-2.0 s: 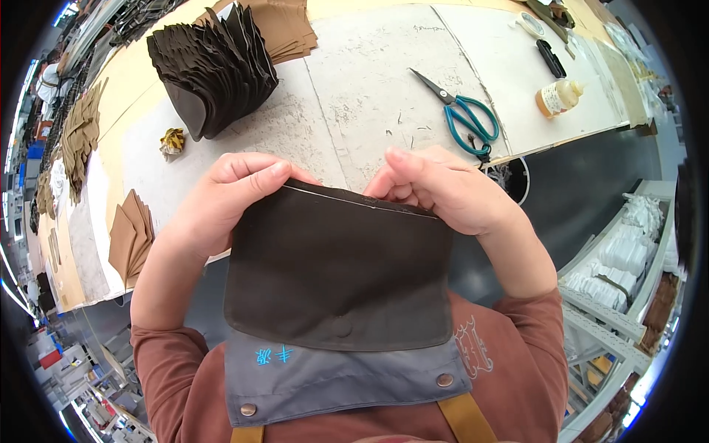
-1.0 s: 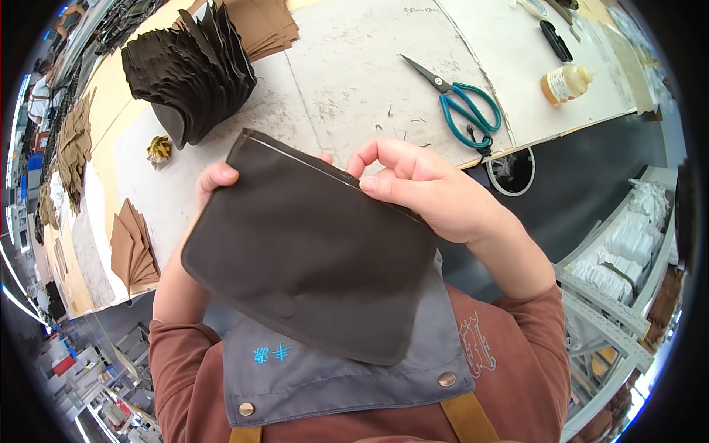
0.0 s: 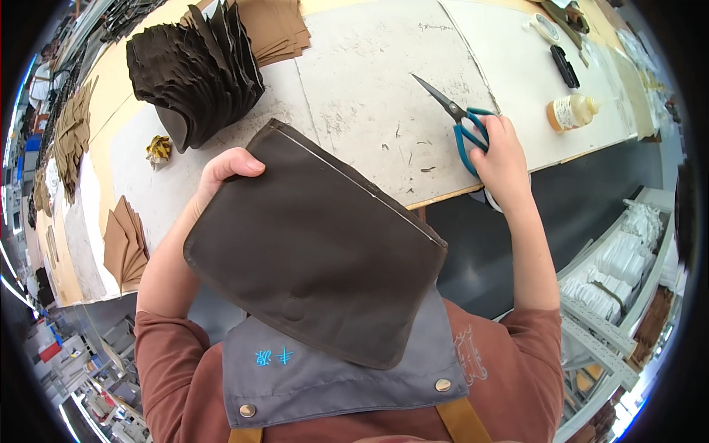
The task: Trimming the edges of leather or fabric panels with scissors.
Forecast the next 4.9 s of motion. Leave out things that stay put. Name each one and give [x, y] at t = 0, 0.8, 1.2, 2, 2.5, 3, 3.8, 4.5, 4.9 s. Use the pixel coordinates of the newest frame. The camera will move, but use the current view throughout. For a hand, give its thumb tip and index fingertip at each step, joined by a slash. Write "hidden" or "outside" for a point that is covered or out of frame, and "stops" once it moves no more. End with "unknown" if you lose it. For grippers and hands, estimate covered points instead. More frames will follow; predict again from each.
dark brown leather panel: [315, 248] [322, 258] [323, 257] [324, 255] [325, 255] [330, 261] [342, 265] stops
teal-handled scissors: [463, 120] [448, 247] [444, 244] [444, 244] [440, 242] [443, 211] [456, 224] [442, 211] [439, 217]
left hand: [245, 164]/[302, 169] [254, 175]/[304, 176] [261, 178]/[314, 176] [268, 182]/[319, 180] [267, 182]/[319, 180] [280, 190]/[314, 193] [306, 187]/[325, 199] [292, 183]/[314, 186] [292, 184]/[313, 186]
right hand: [478, 147]/[480, 125] [440, 297]/[465, 247] [438, 299]/[468, 248] [441, 294]/[477, 249] [437, 291]/[469, 250] [427, 265]/[453, 243] [429, 260]/[450, 251] [446, 262]/[441, 224] [438, 266]/[452, 228]

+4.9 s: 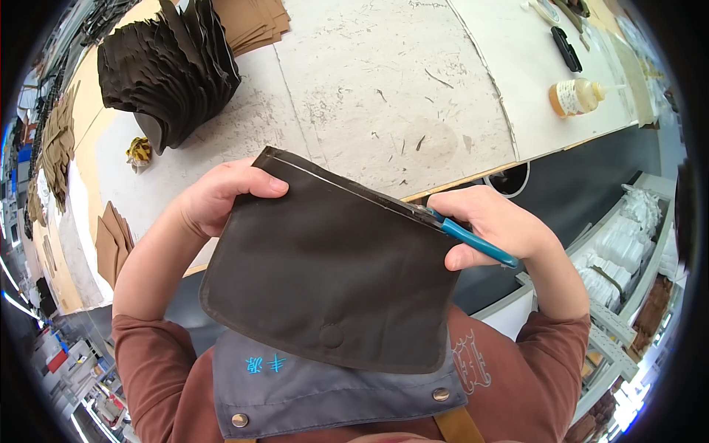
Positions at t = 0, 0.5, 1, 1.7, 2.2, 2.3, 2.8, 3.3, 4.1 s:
dark brown leather panel: [329, 269] [328, 267] [329, 268] [330, 268] [332, 268] [331, 268] [331, 267] [331, 268] [343, 261]
teal-handled scissors: [439, 221] [436, 220] [436, 221] [438, 220] [436, 218] [436, 217] [436, 218] [438, 222] [418, 204]
right hand: [436, 271]/[452, 225] [435, 275]/[461, 229] [435, 278]/[464, 232] [435, 275]/[466, 232] [432, 276]/[454, 223] [432, 277]/[456, 223] [433, 277]/[461, 229] [433, 278]/[470, 229] [420, 259]/[430, 207]

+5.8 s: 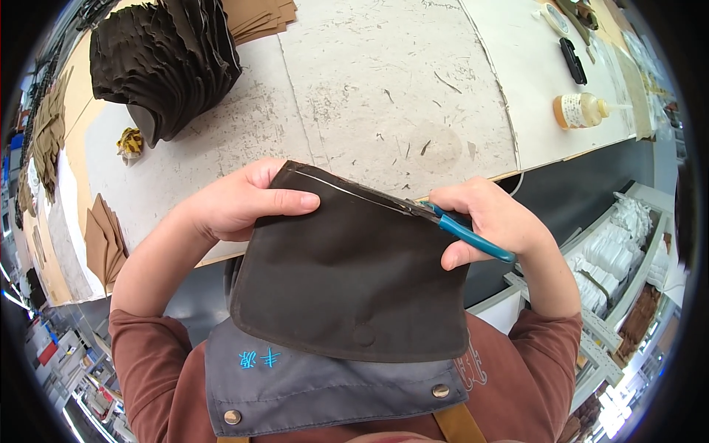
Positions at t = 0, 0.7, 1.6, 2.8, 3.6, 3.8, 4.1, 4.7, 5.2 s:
teal-handled scissors: [432, 216] [432, 217] [421, 203] [424, 207] [424, 210] [424, 209] [420, 211] [415, 206] [413, 208]
left hand: [313, 206]/[335, 190] [315, 204]/[339, 190] [332, 206]/[348, 195] [337, 209]/[354, 198] [334, 209]/[354, 200] [335, 209]/[353, 200] [336, 210]/[353, 200] [344, 208]/[362, 206] [342, 213]/[361, 206]
right hand: [434, 271]/[457, 224] [432, 273]/[460, 226] [420, 260]/[448, 213] [420, 263]/[449, 210] [420, 267]/[461, 216] [420, 268]/[461, 217] [419, 268]/[454, 218] [409, 266]/[447, 214] [408, 264]/[447, 216]

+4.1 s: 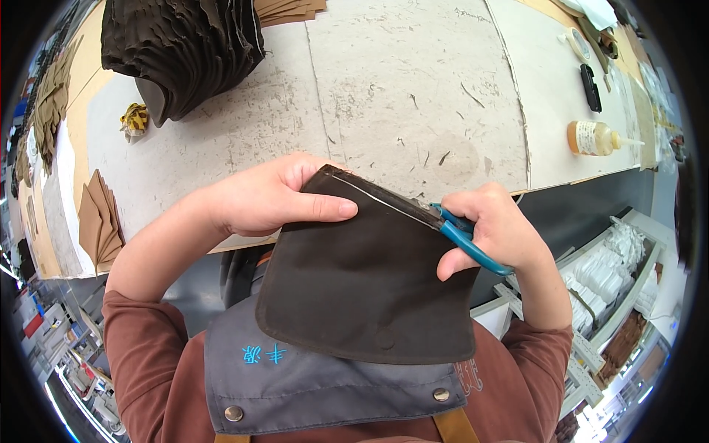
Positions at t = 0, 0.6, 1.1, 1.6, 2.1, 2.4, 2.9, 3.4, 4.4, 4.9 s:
dark brown leather panel: [367, 274] [372, 274] [373, 275] [375, 281] [338, 287] [330, 284] [321, 280] [322, 267] [330, 244] [331, 246]
teal-handled scissors: [435, 221] [432, 216] [430, 218] [456, 218] [443, 222] [464, 228] [454, 240] [458, 181] [471, 241] [469, 244]
left hand: [356, 214]/[371, 204] [365, 213]/[379, 211] [362, 217]/[378, 211] [342, 179]/[358, 208] [326, 190]/[350, 179] [190, 188]/[280, 185] [253, 303]/[282, 257] [256, 312]/[280, 250] [250, 280]/[279, 225] [253, 279]/[280, 225]
right hand: [431, 279]/[466, 232] [421, 276]/[461, 227] [420, 274]/[460, 229] [459, 271]/[461, 240] [419, 261]/[432, 251] [426, 268]/[433, 255] [404, 268]/[417, 248] [401, 209]/[404, 200] [449, 290]/[462, 243] [442, 294]/[473, 252]

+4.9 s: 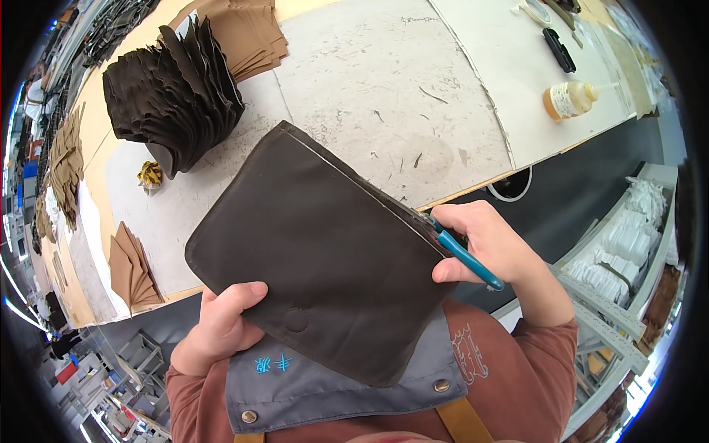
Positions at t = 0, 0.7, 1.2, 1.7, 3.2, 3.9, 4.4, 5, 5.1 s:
dark brown leather panel: [318, 255] [319, 254] [318, 254] [318, 251] [252, 178] [334, 103] [356, 15] outside outside
teal-handled scissors: [438, 231] [436, 235] [439, 236] [441, 223] [505, 107] stops
left hand: [255, 288]/[275, 244] [257, 288]/[277, 243] [258, 288]/[279, 243] [256, 283]/[277, 239] [196, 240]/[213, 204] [283, 140]/[303, 119] [316, 25]/[325, 18] [225, 151]/[203, 118] [190, 167]/[164, 147]
right hand: [424, 283]/[460, 241] [419, 287]/[467, 246] [421, 291]/[464, 245] [428, 280]/[468, 243] [379, 174]/[370, 121] [381, 184]/[382, 154] [377, 182]/[364, 140] [386, 176]/[378, 130] [392, 175]/[386, 128]

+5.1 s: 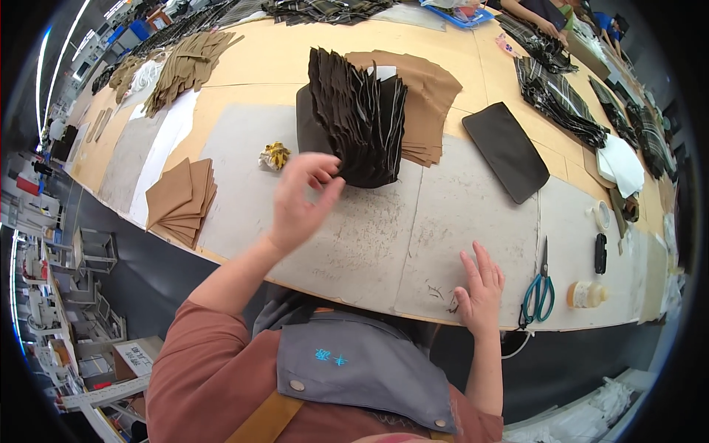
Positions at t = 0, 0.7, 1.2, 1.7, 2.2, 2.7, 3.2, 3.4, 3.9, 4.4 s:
dark brown leather panel: [309, 124] [309, 129] [286, 100] [289, 80] [298, 89] [344, 84] [445, 224] [418, 261] [409, 290] [386, 293]
left hand: [339, 186]/[339, 159] [318, 162]/[313, 133] [276, 126]/[280, 109] [271, 96]/[274, 84] [277, 88]/[282, 74] [326, 174]/[345, 157] [331, 311]/[345, 218] [285, 216]/[357, 220] [333, 277]/[361, 276] [327, 274]/[355, 279]

